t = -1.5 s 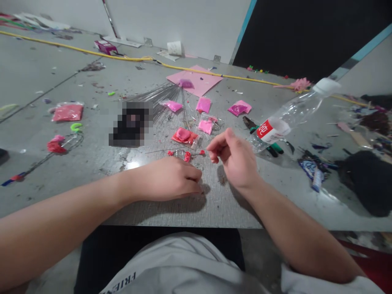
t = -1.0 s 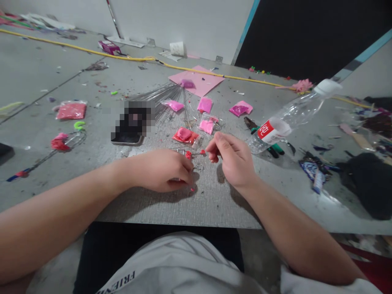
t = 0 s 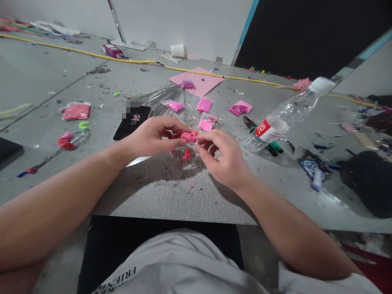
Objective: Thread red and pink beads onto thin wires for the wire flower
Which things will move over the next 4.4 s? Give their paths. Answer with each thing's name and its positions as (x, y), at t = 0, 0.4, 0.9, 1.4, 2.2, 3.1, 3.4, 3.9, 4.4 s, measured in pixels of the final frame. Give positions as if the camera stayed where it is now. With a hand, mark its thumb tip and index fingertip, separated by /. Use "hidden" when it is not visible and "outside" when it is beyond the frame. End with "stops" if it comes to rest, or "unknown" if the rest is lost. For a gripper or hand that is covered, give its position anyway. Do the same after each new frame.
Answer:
pink clay lump: (189, 137) (188, 143) (191, 141) (178, 129) stops
left hand: (187, 144)/(190, 137) (190, 149)/(192, 145) (191, 144)/(193, 142) (181, 133)/(182, 129) (194, 151)/(194, 157) (191, 160)/(189, 167) (192, 161)/(189, 164) (192, 160)/(192, 162) (187, 187)/(191, 188)
right hand: (200, 147)/(195, 143) (201, 147)/(196, 148) (207, 141)/(207, 145) (201, 145)/(200, 147) (196, 153)/(192, 153) (193, 160)/(186, 158) (191, 159)/(193, 156) (196, 150)/(201, 152) (202, 146)/(207, 150)

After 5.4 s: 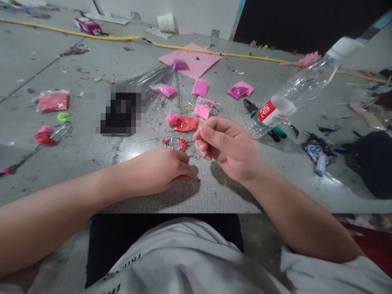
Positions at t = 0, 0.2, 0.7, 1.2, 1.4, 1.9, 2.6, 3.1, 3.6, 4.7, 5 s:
tiny pink clay rosebud: (190, 178) (197, 162) (178, 137) (181, 142) (184, 141) (184, 142) (183, 142) (180, 142) (179, 142) (173, 150) (174, 149)
left hand: (187, 177)/(185, 183) (191, 165)/(195, 168) (181, 146)/(187, 145) (185, 155)/(191, 150) (185, 153)/(193, 149) (184, 157)/(191, 149) (183, 159)/(184, 155) (185, 160)/(186, 155) (187, 161)/(188, 157) (187, 169)/(189, 166) (188, 170)/(194, 165)
right hand: (198, 126)/(201, 141) (212, 114)/(206, 133) (194, 147)/(188, 163) (189, 155)/(180, 172) (188, 153)/(182, 171) (187, 148)/(183, 171) (186, 151)/(183, 172) (185, 152)/(186, 174) (183, 153)/(187, 173) (176, 168)/(192, 174) (176, 166)/(190, 173)

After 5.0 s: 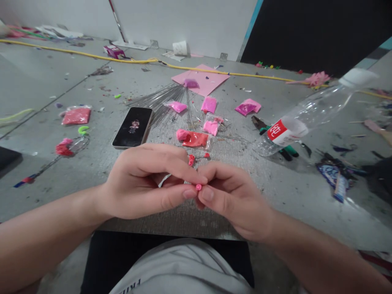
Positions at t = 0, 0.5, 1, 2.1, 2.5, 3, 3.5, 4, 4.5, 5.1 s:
pink clay lump: (182, 135) (182, 135) (182, 135) (197, 149) (195, 149) (192, 150) (191, 133) (194, 136) stops
tiny pink clay rosebud: (199, 187) (205, 191) (198, 204) (208, 209) stops
left hand: (204, 197)/(210, 193) (200, 191)/(210, 195) (195, 196)/(196, 194) (199, 157)/(201, 147) (199, 160)/(206, 145) (200, 157)/(204, 148) (193, 138)/(191, 134) (196, 139)/(194, 135) (200, 159)/(198, 165) (197, 168)/(199, 172)
right hand: (193, 195)/(204, 198) (231, 143)/(230, 160) (224, 130)/(224, 141) (206, 155)/(199, 144) (208, 152)/(205, 154) (213, 153)/(210, 158) (211, 149)/(209, 152) (211, 150)/(203, 149) (202, 164)/(189, 156) (199, 169)/(189, 168)

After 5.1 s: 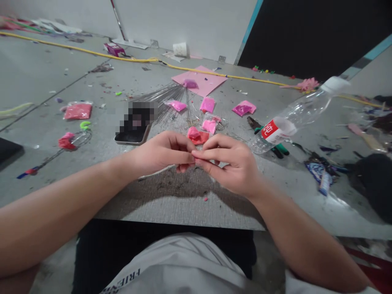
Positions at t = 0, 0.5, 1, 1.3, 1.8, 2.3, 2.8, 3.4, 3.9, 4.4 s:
tiny pink clay rosebud: (206, 199) (206, 199) (206, 199) (206, 199) (209, 199) (212, 199) (203, 158) (208, 171) (207, 170) (204, 168)
left hand: (197, 161)/(199, 164) (195, 167)/(196, 167) (198, 174)/(202, 174) (199, 190)/(210, 190) (203, 202)/(200, 203) (209, 199)/(212, 204) (203, 164)/(202, 163) (208, 178)/(204, 175) (207, 175)/(210, 172) (204, 176)/(207, 172)
right hand: (199, 161)/(190, 159) (191, 165)/(197, 156) (206, 149)/(208, 151) (209, 149)/(211, 150) (207, 149)/(210, 151) (209, 146)/(212, 151) (231, 139)/(231, 162) (219, 173)/(212, 186) (218, 168)/(215, 182) (210, 175)/(204, 180)

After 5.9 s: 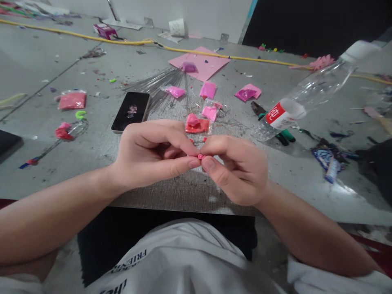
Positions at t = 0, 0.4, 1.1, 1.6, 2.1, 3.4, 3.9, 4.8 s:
tiny pink clay rosebud: (200, 157) (200, 158) (201, 162) (200, 168) (199, 169) (199, 169) (197, 173) (195, 178)
left hand: (206, 169)/(202, 164) (205, 170)/(203, 166) (205, 170)/(203, 167) (201, 174)/(204, 175) (198, 176)/(196, 174) (202, 178)/(204, 175) (200, 178)/(199, 181) (192, 128)/(199, 118)
right hand: (202, 164)/(199, 172) (202, 165)/(199, 171) (200, 170)/(199, 176) (197, 178)/(200, 179) (197, 177)/(200, 179) (194, 179)/(203, 181) (219, 130)/(215, 147) (209, 122)/(208, 127)

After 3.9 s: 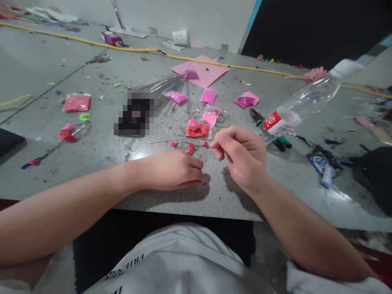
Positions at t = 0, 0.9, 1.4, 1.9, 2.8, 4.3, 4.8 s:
pink clay lump: (194, 125) (194, 125) (202, 122) (200, 128) (186, 125) hidden hidden
left hand: (201, 182)/(199, 184) (193, 133)/(200, 123) (202, 129)/(203, 124) (205, 135)/(204, 132) (195, 131)/(193, 129) (201, 141)/(198, 149) (197, 145)/(193, 155)
right hand: (220, 135)/(216, 151) (210, 127)/(209, 132) (208, 131)/(206, 130) (209, 133)/(204, 132) (210, 132)/(210, 140) (202, 147)/(191, 140) (200, 152)/(186, 141)

